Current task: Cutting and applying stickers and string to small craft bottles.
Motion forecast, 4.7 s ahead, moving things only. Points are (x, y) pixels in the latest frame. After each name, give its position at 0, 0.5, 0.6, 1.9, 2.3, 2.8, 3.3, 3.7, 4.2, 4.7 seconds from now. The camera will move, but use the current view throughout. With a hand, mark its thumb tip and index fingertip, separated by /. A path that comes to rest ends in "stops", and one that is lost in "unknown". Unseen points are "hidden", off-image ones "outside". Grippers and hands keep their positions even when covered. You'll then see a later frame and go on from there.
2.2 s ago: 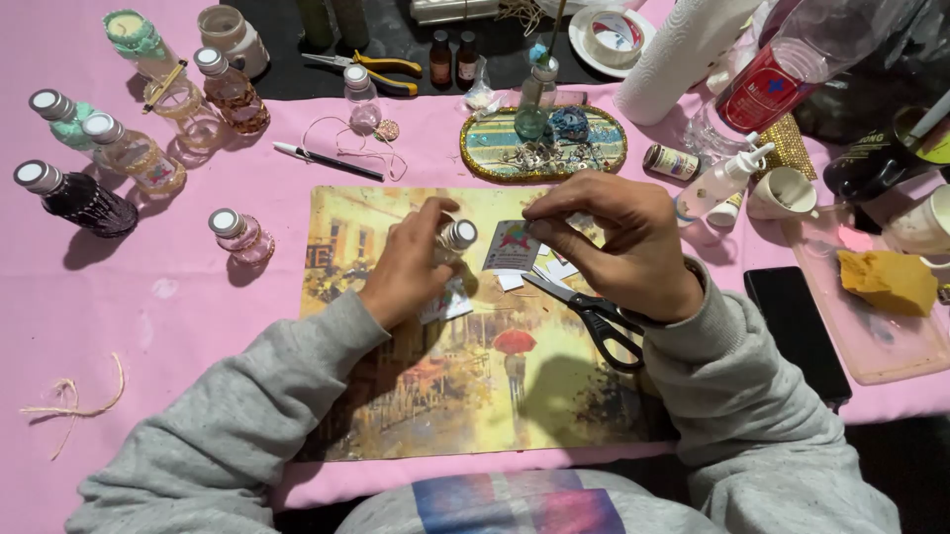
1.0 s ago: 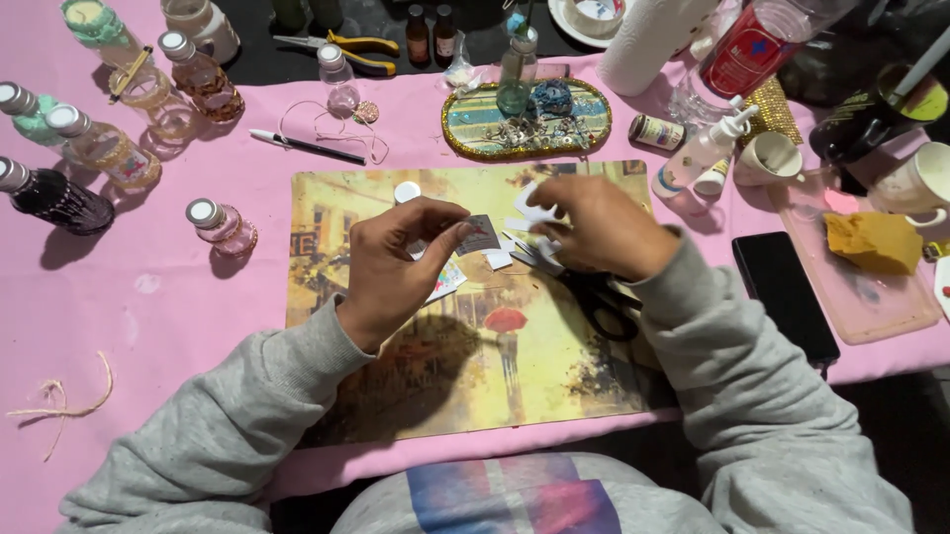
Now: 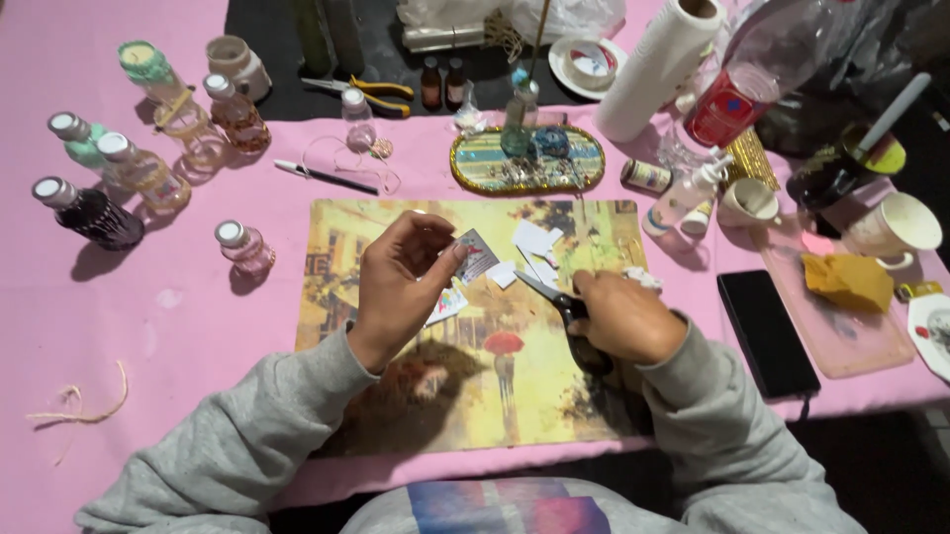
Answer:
small printed star sticker: (472, 257) (462, 244) (462, 242) (502, 273) (504, 264) (481, 222) (494, 247) stops
black-handled scissors: (566, 306) (562, 313) (563, 314) (547, 241) (528, 216) (536, 218) (518, 256) (517, 254) stops
left hand: (462, 249)/(456, 238) (443, 252)/(456, 230) (445, 254)/(455, 227) (496, 276)/(483, 246) (495, 281)/(496, 252) (478, 235)/(481, 216) (501, 260)/(502, 241) stops
right hand: (573, 330)/(586, 296) (599, 348)/(590, 319) (599, 347)/(589, 319) (520, 276)/(527, 225) (510, 267)/(516, 238) (519, 282)/(525, 250) (525, 344)/(493, 308) stops

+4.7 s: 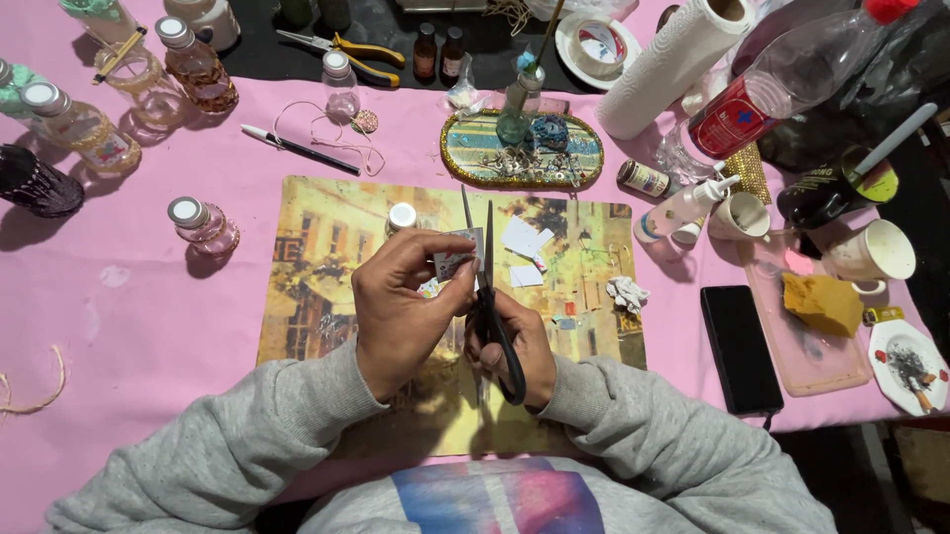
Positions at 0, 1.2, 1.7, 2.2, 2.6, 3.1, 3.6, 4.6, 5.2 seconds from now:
black-handled scissors: (487, 300) (488, 298) (488, 297) (489, 297) (488, 295) (514, 284) (500, 301) stops
left hand: (470, 266)/(467, 245) (471, 266)/(469, 245) (471, 264)/(468, 244) (470, 264)/(468, 240) (472, 264)/(467, 243) (465, 263)/(461, 242) (470, 258)/(464, 227) stops
right hand: (493, 354)/(460, 303) (492, 352)/(462, 301) (484, 350)/(463, 302) (479, 346)/(467, 309) (475, 342)/(471, 314) (495, 319)/(485, 303) (500, 350)/(473, 315) (494, 346)/(469, 313) (491, 342)/(468, 310)

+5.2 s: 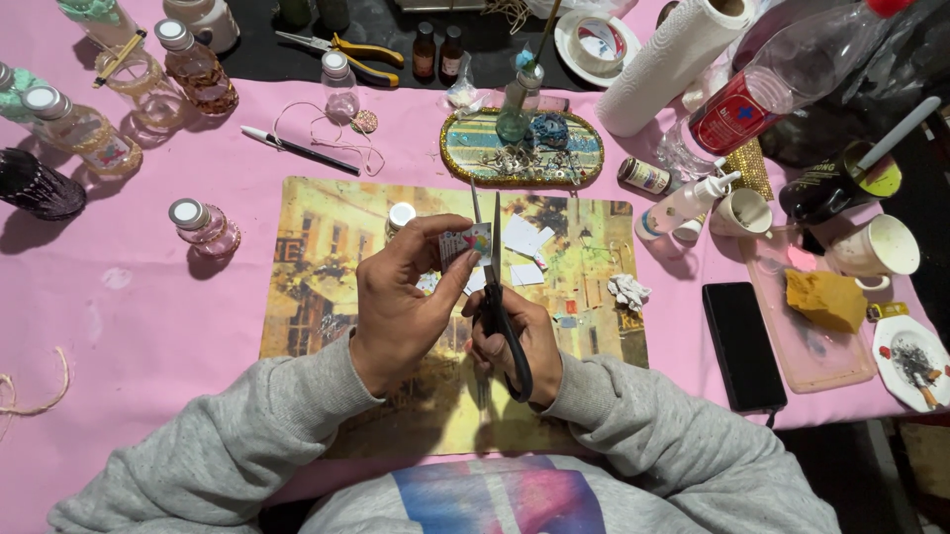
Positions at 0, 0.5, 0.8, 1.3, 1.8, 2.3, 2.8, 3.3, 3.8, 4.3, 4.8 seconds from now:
black-handled scissors: (494, 298) (494, 298) (494, 297) (494, 296) (494, 294) (494, 293) (494, 291) (514, 284) (501, 297) stops
right hand: (490, 340)/(468, 308) (488, 339)/(469, 308) (490, 339)/(468, 307) (486, 335)/(469, 312) (486, 336)/(474, 320) (484, 337)/(477, 321) (477, 332)/(476, 322) (512, 322)/(483, 303) (499, 346)/(472, 308) stops

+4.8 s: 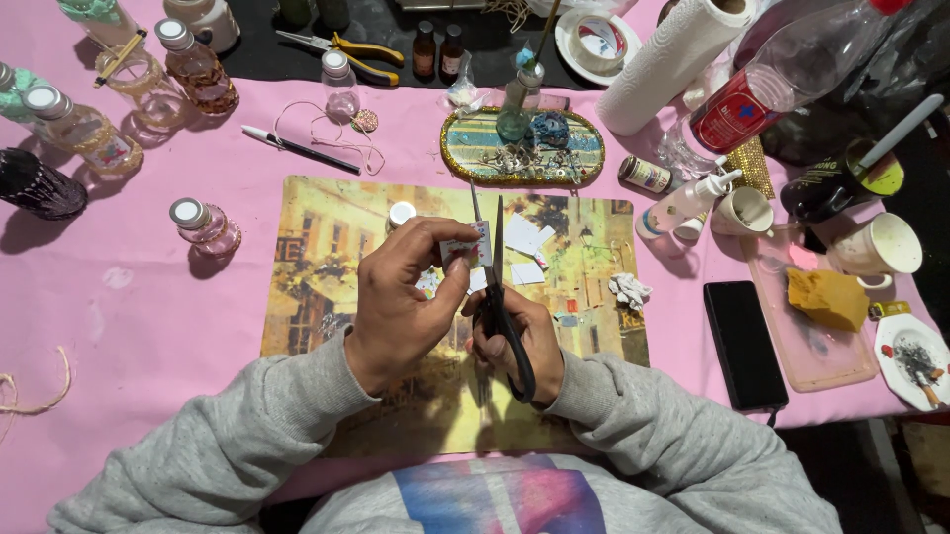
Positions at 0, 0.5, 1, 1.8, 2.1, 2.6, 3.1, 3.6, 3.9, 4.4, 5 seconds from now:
left hand: (463, 259)/(472, 234) (464, 259)/(473, 234) (461, 259)/(473, 235) (460, 257)/(471, 232) (460, 257)/(471, 231) (461, 255)/(470, 232) (465, 255)/(467, 233) (465, 249)/(440, 219) (464, 249)/(462, 228) stops
right hand: (494, 342)/(468, 309) (491, 339)/(469, 306) (490, 336)/(470, 305) (486, 334)/(473, 317) (488, 337)/(474, 321) (486, 338)/(475, 323) (482, 315)/(481, 313) (500, 333)/(479, 308) (498, 346)/(476, 314) stops

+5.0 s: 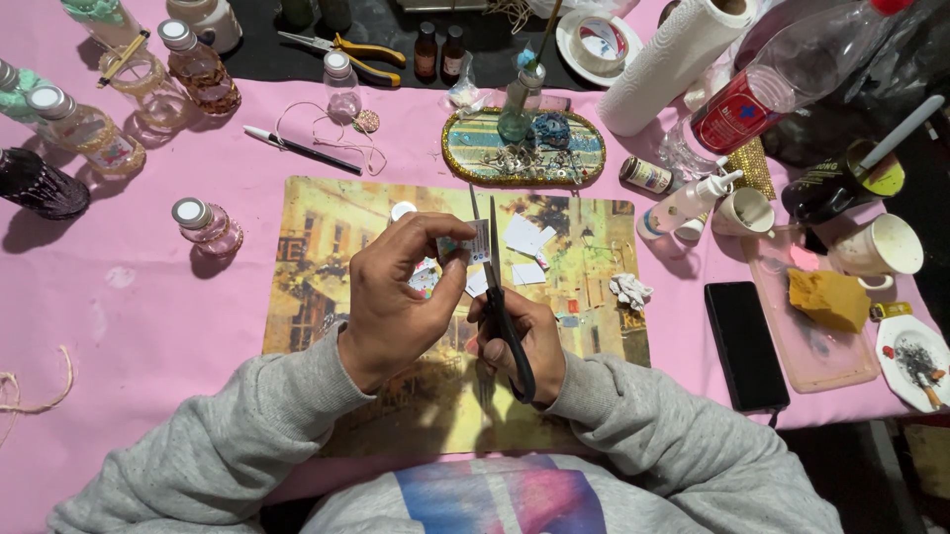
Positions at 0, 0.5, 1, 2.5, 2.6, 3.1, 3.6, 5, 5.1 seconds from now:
right hand: (492, 346)/(474, 316) (494, 343)/(475, 316) (495, 341)/(472, 313) (495, 341)/(473, 311) (495, 340)/(473, 311) (487, 340)/(474, 316) (493, 343)/(478, 326) (475, 338)/(481, 327) (474, 335)/(481, 327)

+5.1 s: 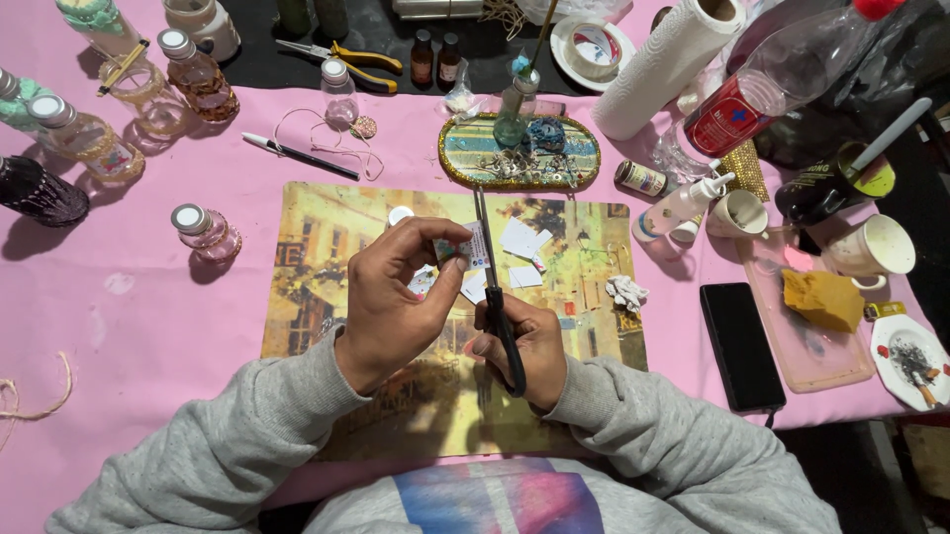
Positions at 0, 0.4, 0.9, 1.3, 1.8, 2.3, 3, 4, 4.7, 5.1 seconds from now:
small printed star sticker: (465, 246) (466, 246) (488, 282) (479, 268) (385, 225) hidden hidden (496, 253) (511, 259) (524, 250)
black-handled scissors: (494, 300) (510, 286) (574, 252) (570, 237) (522, 236) (538, 265) (563, 278) (596, 247) (577, 222) (599, 233)
left hand: (457, 264)/(463, 235) (459, 262)/(465, 234) (483, 292)/(494, 273) (476, 278)/(483, 256) (399, 216)/(425, 204) (487, 271)/(474, 233) (484, 225)/(475, 237) (500, 263)/(488, 210) (487, 266)/(493, 250) (502, 270)/(510, 254)
right hand: (473, 338)/(480, 331) (501, 321)/(486, 316) (516, 276)/(539, 250) (520, 255)/(542, 236) (505, 267)/(529, 217) (558, 274)/(547, 238) (612, 281)/(576, 248) (574, 290)/(590, 243) (535, 248)/(549, 225) (534, 268)/(555, 234)

